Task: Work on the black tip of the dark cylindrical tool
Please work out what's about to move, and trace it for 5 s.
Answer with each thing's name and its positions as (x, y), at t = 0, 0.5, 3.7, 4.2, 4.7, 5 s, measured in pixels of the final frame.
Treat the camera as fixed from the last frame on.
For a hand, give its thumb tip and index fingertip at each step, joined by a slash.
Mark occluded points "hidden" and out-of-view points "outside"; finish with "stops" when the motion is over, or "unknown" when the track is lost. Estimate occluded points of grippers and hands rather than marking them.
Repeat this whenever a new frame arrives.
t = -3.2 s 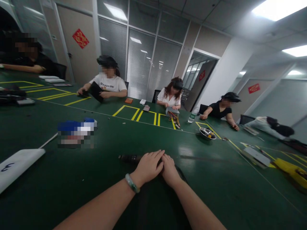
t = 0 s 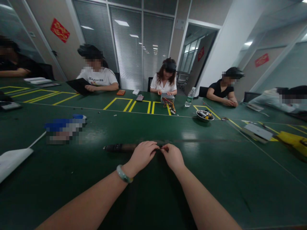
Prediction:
dark cylindrical corded tool: (132, 148) (131, 148) (232, 156) stops
left hand: (155, 152)/(159, 148) (154, 152)/(160, 147) (153, 157)/(154, 143) stops
right hand: (163, 150)/(162, 150) (162, 148)/(160, 144) (124, 160)/(123, 151) (170, 142)/(177, 133) (246, 168)/(252, 165) (239, 163)/(245, 163)

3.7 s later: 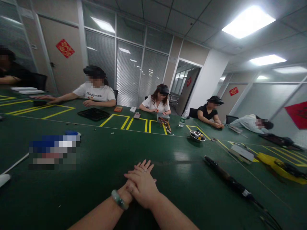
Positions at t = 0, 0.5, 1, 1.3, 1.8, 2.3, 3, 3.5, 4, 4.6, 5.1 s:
dark cylindrical corded tool: (227, 178) (227, 178) (228, 178) (226, 177) (182, 175) (135, 171) (131, 177) (132, 176) (131, 175) (130, 174) (127, 175)
left hand: (153, 182)/(154, 165) (155, 181)/(154, 165) (156, 180)/(155, 166) (156, 180)/(155, 166) (159, 181)/(158, 159) (151, 175)/(153, 160) (147, 182)/(148, 169) (154, 176)/(154, 174) stops
right hand: (127, 186)/(125, 175) (171, 164)/(177, 155) (239, 190)/(244, 187) (233, 186)/(238, 185) (194, 186)/(193, 177) (157, 177)/(160, 160) (168, 172)/(167, 172) (163, 181)/(164, 179) (163, 176)/(161, 176) (159, 177)/(158, 176) (159, 176)/(158, 175)

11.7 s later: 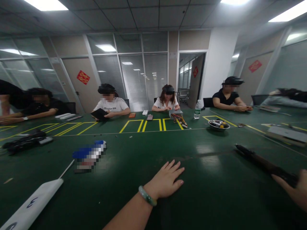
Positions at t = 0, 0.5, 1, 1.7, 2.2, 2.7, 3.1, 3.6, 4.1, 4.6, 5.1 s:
dark cylindrical corded tool: hidden hidden (236, 164) (160, 167) (159, 168) (151, 170) stops

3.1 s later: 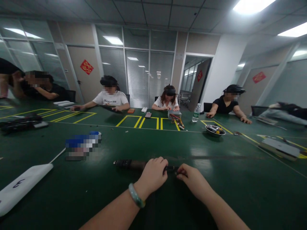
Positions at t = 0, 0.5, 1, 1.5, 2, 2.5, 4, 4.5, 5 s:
dark cylindrical corded tool: (142, 165) (142, 164) (141, 166) (141, 166) (142, 166) (141, 166) (189, 159) (215, 162) (260, 168)
left hand: (165, 171)/(167, 169) (169, 171)/(169, 169) (168, 171)/(169, 170) (168, 171)/(169, 170) (169, 171)/(168, 169) (169, 171)/(168, 169) (166, 170)/(170, 160) (169, 172)/(165, 158) (169, 173)/(165, 158)
right hand: (180, 176)/(178, 174) (181, 177)/(179, 177) (175, 171)/(174, 170) (174, 172)/(173, 172) (174, 172)/(172, 171) (173, 170)/(172, 170) (214, 167)/(214, 168) unknown

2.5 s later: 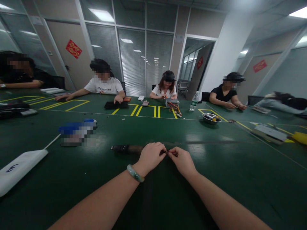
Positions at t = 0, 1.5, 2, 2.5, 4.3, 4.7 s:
dark cylindrical corded tool: (138, 149) (185, 144) (210, 146) (252, 149) hidden hidden
left hand: (165, 154)/(165, 153) (163, 153)/(167, 145) (166, 155)/(162, 143) (166, 156)/(162, 143) (166, 156)/(163, 143) (168, 154)/(164, 138)
right hand: (170, 153)/(169, 153) (209, 150)/(208, 151) unknown

